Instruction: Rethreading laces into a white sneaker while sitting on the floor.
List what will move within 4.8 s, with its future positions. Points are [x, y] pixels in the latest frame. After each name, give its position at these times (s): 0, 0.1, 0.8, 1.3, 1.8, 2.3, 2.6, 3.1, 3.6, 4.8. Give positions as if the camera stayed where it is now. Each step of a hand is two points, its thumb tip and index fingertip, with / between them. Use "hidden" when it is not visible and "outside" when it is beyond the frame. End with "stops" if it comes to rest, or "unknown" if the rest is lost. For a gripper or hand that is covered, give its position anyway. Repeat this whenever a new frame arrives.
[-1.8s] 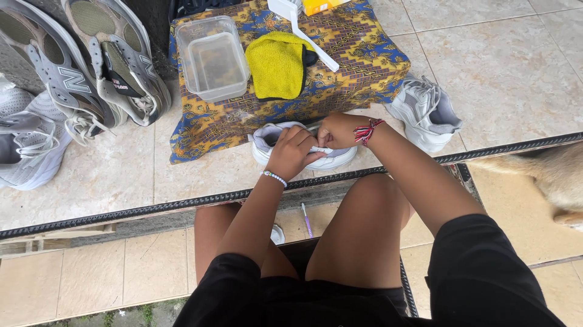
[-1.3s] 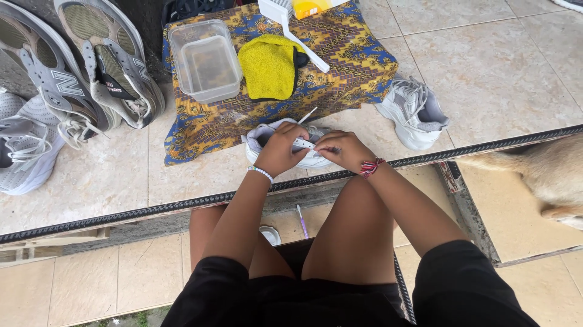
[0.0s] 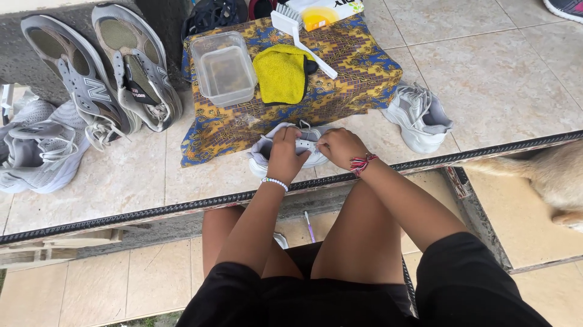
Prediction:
white sneaker: [299, 149] [297, 148] [297, 146] [293, 148] [296, 149] [297, 148] [293, 150] [293, 150] [293, 150] [284, 152]
light grey shoelace: [308, 133] [308, 132] [321, 121] [309, 128] [311, 118] [320, 114] [322, 111] [303, 101] [318, 92] [271, 103]
left hand: [306, 154]/[299, 139] [306, 153]/[298, 140] [307, 152]/[297, 136] [283, 138]/[270, 117] [306, 139]/[301, 135] [307, 136]/[309, 135] [290, 80]/[291, 77] [281, 50]/[283, 49] [285, 107]/[282, 69] [241, 70]/[267, 88]
right hand: [323, 145]/[326, 151] [316, 133]/[314, 141] [332, 106]/[329, 125] [329, 123]/[324, 122] [325, 122]/[320, 119] [334, 113]/[329, 110] [342, 97]/[335, 79] [308, 102]/[311, 84] [317, 87]/[311, 94] [314, 129]/[307, 128]

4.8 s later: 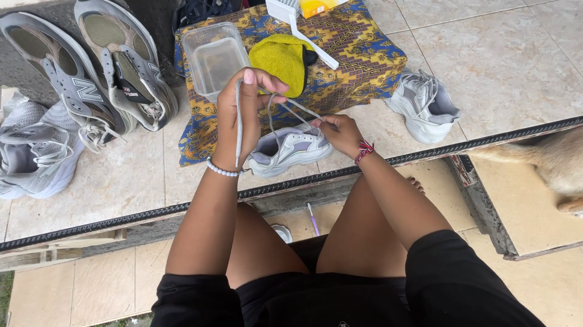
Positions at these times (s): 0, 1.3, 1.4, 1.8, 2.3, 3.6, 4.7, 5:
light grey shoelace: [276, 102] [327, 101] [326, 102] [326, 106] [317, 105] [328, 130] [342, 94] [342, 93]
left hand: [247, 73]/[274, 91] [328, 63]/[335, 104] [327, 67]/[333, 107] [319, 73]/[331, 119] [315, 50]/[327, 89] [314, 144]/[313, 139] [298, 139]/[301, 134] [298, 142]/[304, 139]
right hand: [320, 125]/[313, 124] [295, 146]/[299, 128] [293, 146]/[297, 127] [290, 141]/[294, 121] [290, 137]/[297, 122] [317, 130]/[314, 119] [345, 76]/[343, 90] [358, 56]/[345, 60]

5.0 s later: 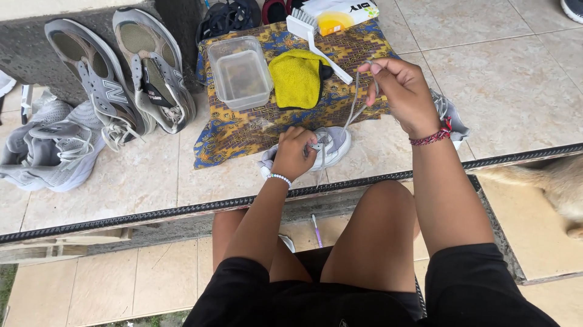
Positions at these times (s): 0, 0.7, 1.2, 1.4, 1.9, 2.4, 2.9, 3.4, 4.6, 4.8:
light grey shoelace: [355, 102] [357, 106] [327, 135] [317, 132] [331, 102] [328, 119] [323, 119] stops
left hand: [309, 149]/[314, 146] [308, 138]/[316, 132] [312, 135]/[319, 116] [303, 115]/[309, 105] [294, 114]/[296, 108] [312, 160]/[308, 149] [314, 155]/[315, 149] [319, 156]/[316, 152] stops
right hand: [372, 67]/[359, 71] [386, 61]/[375, 56] [352, 118]/[345, 109] [325, 145]/[327, 131] [371, 107]/[374, 112] [348, 130]/[344, 119] [322, 134]/[317, 129] [318, 144]/[316, 139] [320, 150]/[315, 145] [319, 149]/[316, 143]

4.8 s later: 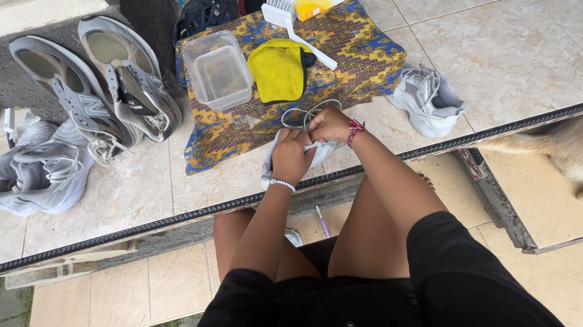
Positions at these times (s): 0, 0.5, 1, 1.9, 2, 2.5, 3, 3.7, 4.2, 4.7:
light grey shoelace: [310, 112] [308, 113] [307, 113] [304, 114] [302, 117] [302, 116] [309, 115] [325, 129] [319, 134] [329, 135]
right hand: [312, 140]/[307, 134] [312, 142]/[307, 137] [312, 140]/[308, 136] [313, 145]/[309, 141] [312, 145]/[309, 142] [313, 141]/[310, 142] [323, 146]/[313, 128] [335, 102]/[333, 99] [332, 128]/[339, 137] [335, 116]/[339, 135]

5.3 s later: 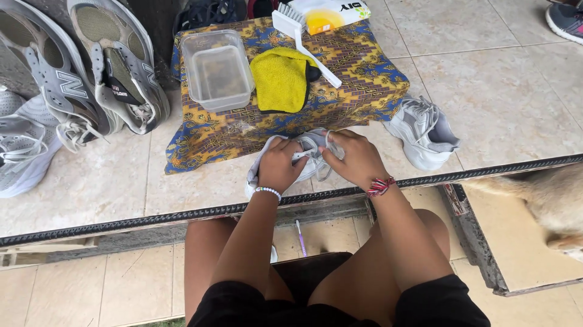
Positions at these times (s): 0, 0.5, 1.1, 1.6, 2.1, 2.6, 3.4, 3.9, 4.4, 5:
light grey shoelace: [323, 150] [337, 140] [322, 132] [319, 117] [329, 130] [313, 124] [335, 138] [321, 132] [322, 137] [315, 144]
left hand: [304, 157]/[299, 153] [306, 157]/[301, 150] [313, 129]/[311, 141] [317, 69]/[322, 105] [322, 125]/[312, 131] [272, 111]/[291, 122] [301, 152]/[296, 142] [291, 134]/[295, 132] [293, 133]/[299, 131] [295, 134]/[300, 132]
right hand: [323, 149]/[330, 148] [336, 124]/[338, 122] [332, 130]/[334, 133] [312, 144]/[316, 151] [358, 120]/[353, 131] [355, 120]/[354, 118] [357, 123]/[342, 122] [331, 131]/[324, 133] [320, 137]/[317, 135] [311, 145]/[310, 143]

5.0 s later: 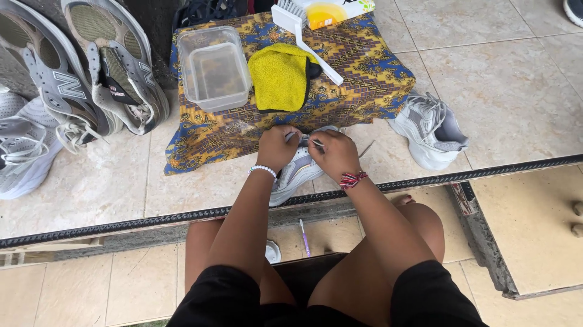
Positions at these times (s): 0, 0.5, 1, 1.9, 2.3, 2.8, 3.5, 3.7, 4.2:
light grey shoelace: [316, 143] [316, 145] [311, 140] [318, 125] [365, 98] [334, 112] [306, 114] [305, 111] [342, 114]
left hand: [295, 132]/[301, 130] [293, 133]/[300, 133] [298, 134]/[303, 135] [312, 82]/[317, 83] [361, 58]/[363, 62] [309, 133]/[314, 128] [297, 90]/[305, 90] [293, 83]/[294, 81] [336, 127]/[343, 98]
right hand: [311, 143]/[310, 142] [307, 145]/[313, 149] [307, 145]/[314, 151] [323, 147]/[317, 132] [319, 131]/[328, 144] [329, 105]/[319, 109] [310, 142]/[305, 121] [317, 135]/[312, 110] [347, 104]/[332, 114]

